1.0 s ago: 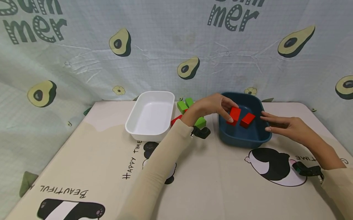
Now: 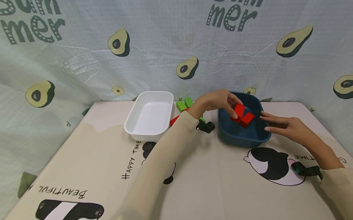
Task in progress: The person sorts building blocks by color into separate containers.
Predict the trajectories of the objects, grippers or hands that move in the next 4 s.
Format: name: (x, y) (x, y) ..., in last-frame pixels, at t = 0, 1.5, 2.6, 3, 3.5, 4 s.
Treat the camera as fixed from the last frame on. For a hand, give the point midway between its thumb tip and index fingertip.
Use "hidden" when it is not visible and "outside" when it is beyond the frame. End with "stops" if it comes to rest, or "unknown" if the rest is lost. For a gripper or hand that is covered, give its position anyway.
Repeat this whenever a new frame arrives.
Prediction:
left hand: (238, 111) (244, 108) (237, 109) (235, 106) (209, 113) (193, 123)

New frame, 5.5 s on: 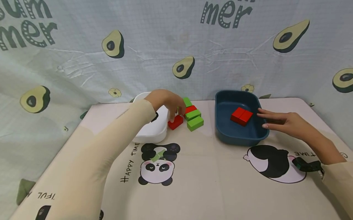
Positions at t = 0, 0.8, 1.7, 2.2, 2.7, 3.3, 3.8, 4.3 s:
red block: (175, 122) (184, 133) (186, 134) (187, 136) stops
left hand: (176, 119) (180, 129) (186, 134) (186, 134) (188, 136) stops

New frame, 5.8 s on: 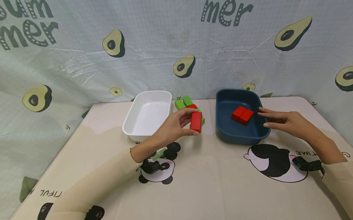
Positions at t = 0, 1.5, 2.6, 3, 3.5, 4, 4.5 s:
red block: (196, 122) (204, 119) (214, 119) (219, 119) (221, 117) (223, 114) (226, 107)
left hand: (196, 122) (204, 120) (214, 120) (218, 119) (221, 117) (223, 114) (226, 107)

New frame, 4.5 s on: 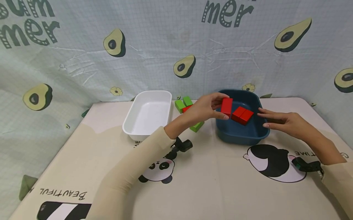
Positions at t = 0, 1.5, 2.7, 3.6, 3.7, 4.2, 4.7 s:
red block: (226, 108) (235, 108) (233, 117) (245, 124) (246, 124) (248, 132) (248, 132)
left hand: (226, 108) (234, 108) (233, 117) (244, 126) (245, 126) (248, 127) (227, 106)

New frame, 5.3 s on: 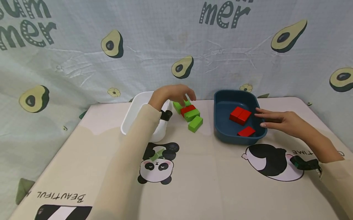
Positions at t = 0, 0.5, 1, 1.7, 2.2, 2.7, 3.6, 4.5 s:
red block: (188, 110) (188, 110) (190, 111) (191, 111) (192, 109) (197, 106) (205, 108) (208, 113)
left hand: (188, 105) (186, 108) (186, 112) (188, 113) (189, 110) (196, 108) (204, 109) (206, 113)

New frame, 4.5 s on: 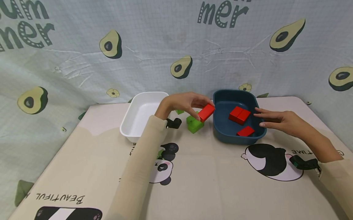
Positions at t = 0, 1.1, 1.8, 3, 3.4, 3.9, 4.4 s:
red block: (206, 112) (221, 104) (223, 108) (232, 120) (233, 120) (232, 121) (238, 123)
left hand: (205, 113) (221, 106) (223, 109) (231, 121) (232, 121) (231, 123) (236, 125)

